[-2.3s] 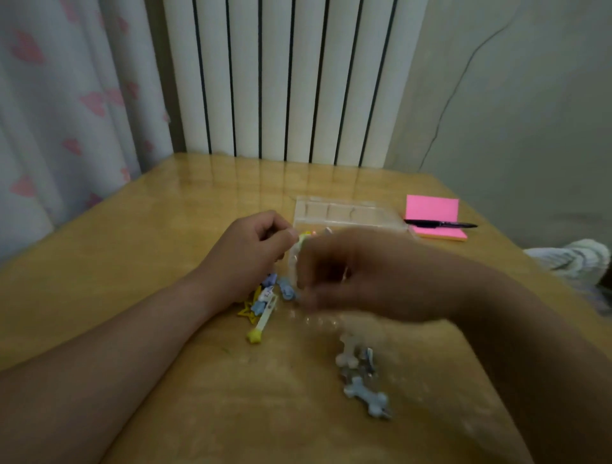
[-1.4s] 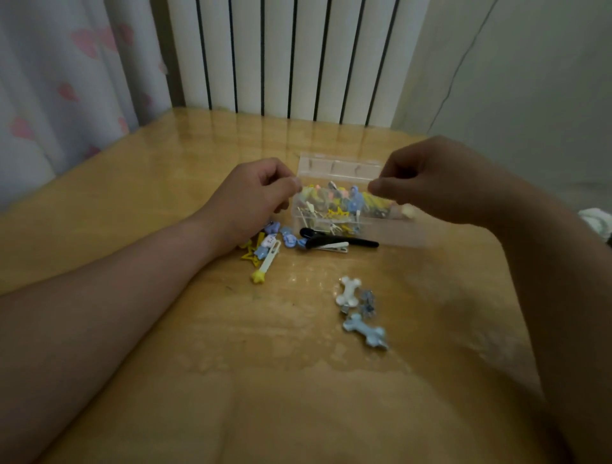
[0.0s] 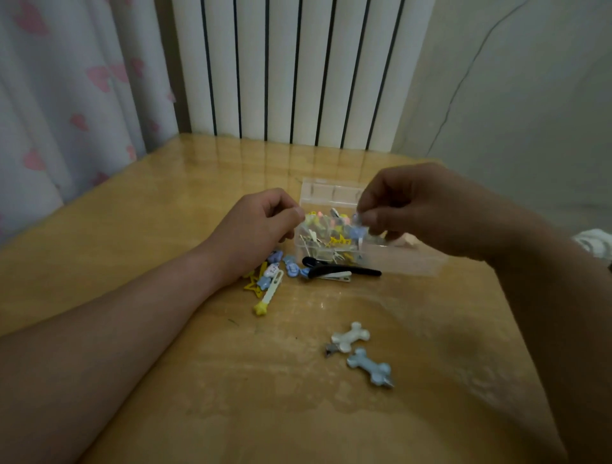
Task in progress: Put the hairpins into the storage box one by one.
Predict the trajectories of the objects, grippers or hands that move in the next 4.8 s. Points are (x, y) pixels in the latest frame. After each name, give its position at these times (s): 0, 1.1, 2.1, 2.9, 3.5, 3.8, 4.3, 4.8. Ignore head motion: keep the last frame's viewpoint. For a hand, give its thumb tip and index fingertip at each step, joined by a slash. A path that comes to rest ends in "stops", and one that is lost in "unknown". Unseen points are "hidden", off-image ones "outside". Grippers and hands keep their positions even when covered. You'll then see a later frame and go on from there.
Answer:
white bone-shaped hair clip: (350, 338) (350, 338) (337, 304) (375, 232) hidden hidden hidden hidden
light blue bone-shaped hair clip: (370, 367) (370, 367) (370, 367) (370, 367) (370, 367) (370, 367) (370, 367) (357, 353)
right hand: (368, 219)/(363, 216) (356, 218)/(369, 226) (348, 308)/(347, 299) (369, 235)/(377, 226) (363, 230)/(374, 234) (358, 227)/(370, 232) (358, 273)/(364, 272) (333, 365)/(339, 351)

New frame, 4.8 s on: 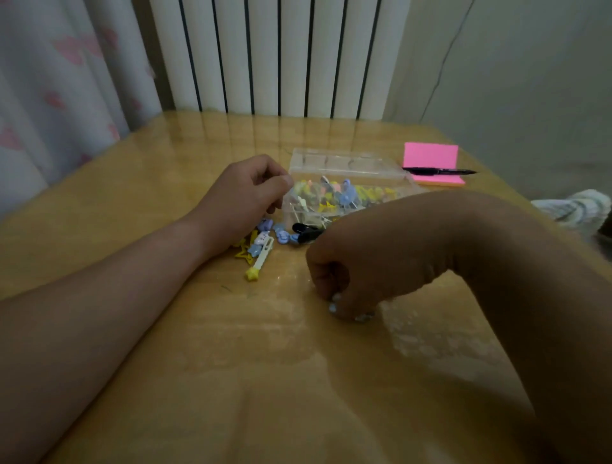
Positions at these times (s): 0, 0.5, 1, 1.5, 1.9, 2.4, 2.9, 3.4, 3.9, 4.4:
light blue bone-shaped hair clip: (348, 310) (375, 184) (376, 218) hidden hidden hidden hidden hidden hidden hidden
slim blue hair clip: (293, 238) (293, 238) (293, 238) (293, 238) (293, 238) (304, 211) (317, 179) (355, 197) (388, 213) (385, 216)
right hand: (323, 319)/(329, 307) (367, 176)/(377, 170) (367, 205)/(376, 202) (332, 194)/(334, 191) (293, 242)/(279, 223) (287, 232)/(295, 237) (324, 157)/(318, 170) (391, 190)/(386, 189) (396, 208)/(393, 208) (373, 174)/(370, 180)

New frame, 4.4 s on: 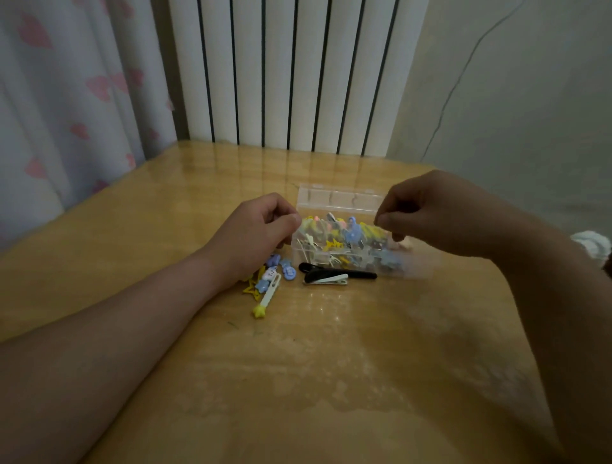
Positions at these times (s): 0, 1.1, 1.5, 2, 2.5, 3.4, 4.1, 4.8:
white alligator hair clip: (330, 279) (321, 296) (320, 303) hidden hidden hidden hidden hidden
white hair clip with solid yellow star: (268, 297) (268, 297) (268, 297) (268, 297) (268, 297) (268, 302) (398, 222) (388, 246)
left hand: (294, 217)/(294, 225) (295, 217)/(294, 225) (295, 218)/(295, 225) (294, 217)/(295, 225) (294, 217)/(295, 226) (283, 204)/(284, 214) (286, 208)/(288, 220) (288, 209)/(289, 219)
right hand: (379, 217)/(376, 223) (332, 293)/(336, 288) (334, 301)/(338, 303) (398, 228)/(405, 228) (388, 249)/(407, 254) (278, 298)/(250, 299) (394, 221)/(397, 223) (386, 237)/(395, 237)

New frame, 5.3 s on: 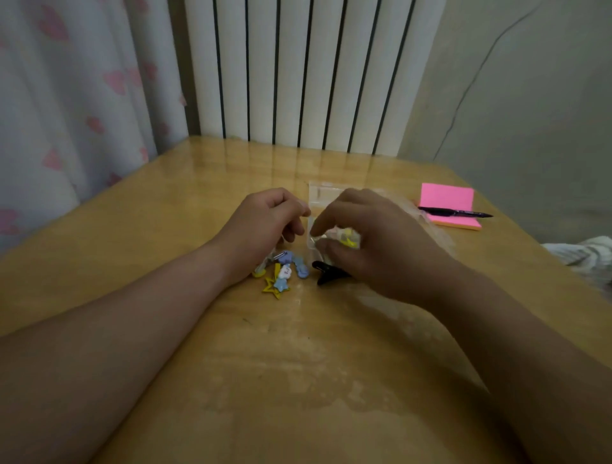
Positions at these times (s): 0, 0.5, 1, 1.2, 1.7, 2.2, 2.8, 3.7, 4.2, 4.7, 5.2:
hair clip with blue star and white bunny: (283, 278) (282, 282) (305, 225) (364, 192) (413, 233) hidden hidden hidden hidden hidden hidden
blue hair clip with round ornament: (301, 270) (301, 270) (301, 270) (301, 270) (301, 270) (301, 270) (301, 270) (304, 285) (305, 295) (297, 274) hidden
left hand: (301, 205)/(307, 218) (295, 199)/(302, 212) (302, 208)/(302, 219) (315, 222)/(311, 221) (316, 226)/(313, 221) (314, 222)/(312, 222) (290, 192)/(302, 206) (284, 189)/(297, 202) (285, 191)/(298, 203) (286, 192)/(298, 204) (289, 194)/(300, 206)
right hand: (320, 245)/(314, 233) (288, 279)/(275, 272) (309, 234)/(311, 227) (363, 202)/(369, 197) (414, 239)/(422, 240) (404, 246)/(430, 252) (305, 275)/(290, 256) (298, 293)/(288, 275) (283, 311)/(297, 281) (286, 281)/(302, 270) (413, 248)/(434, 246)

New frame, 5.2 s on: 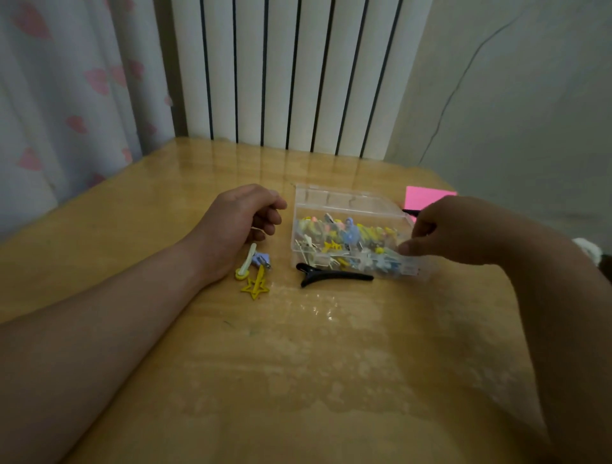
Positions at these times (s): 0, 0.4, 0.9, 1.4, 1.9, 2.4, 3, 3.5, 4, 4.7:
periwinkle hair clip: (261, 260) (261, 260) (258, 258) (266, 235) (360, 205) (388, 250) hidden hidden hidden hidden
yellow hollow star hair clip: (256, 284) (256, 284) (256, 284) (256, 284) (256, 284) (256, 284) (256, 284) (255, 288) (253, 287) (386, 225)
right hand: (397, 250)/(417, 248) (315, 233)/(317, 230) (272, 269)/(261, 259) (278, 249)/(278, 241) (357, 205)/(367, 205) (391, 245)/(396, 245) (308, 236)/(302, 227) (259, 275)/(251, 269) (266, 275)/(254, 263) (385, 223)/(391, 224)

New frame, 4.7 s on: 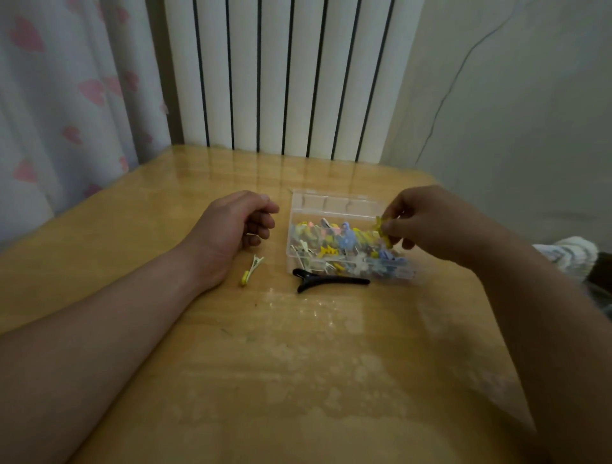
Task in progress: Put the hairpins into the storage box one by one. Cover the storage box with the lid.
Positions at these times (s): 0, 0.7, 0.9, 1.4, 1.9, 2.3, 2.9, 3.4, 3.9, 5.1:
cream hair clip with round yellow tip: (251, 272) (251, 272) (251, 272) (284, 231) (319, 188) (328, 232) hidden hidden hidden hidden
long black hair clip: (328, 279) (328, 279) (328, 279) (328, 279) (328, 279) (328, 279) (328, 279) (328, 279) (317, 280) (359, 222)
left hand: (265, 200)/(278, 211) (265, 200)/(279, 212) (264, 198)/(279, 210) (257, 194)/(272, 206) (258, 194)/(272, 204) (259, 194)/(273, 205) (258, 193)/(274, 206) (264, 198)/(279, 210) (265, 200)/(278, 212) (289, 221)/(295, 236)
right hand: (381, 226)/(386, 228) (361, 222)/(370, 227) (304, 240)/(301, 235) (239, 284)/(232, 282) (321, 197)/(318, 190) (327, 232)/(329, 223) (344, 212)/(344, 216) (361, 230)/(367, 237) (329, 279)/(315, 271) (367, 220)/(368, 206)

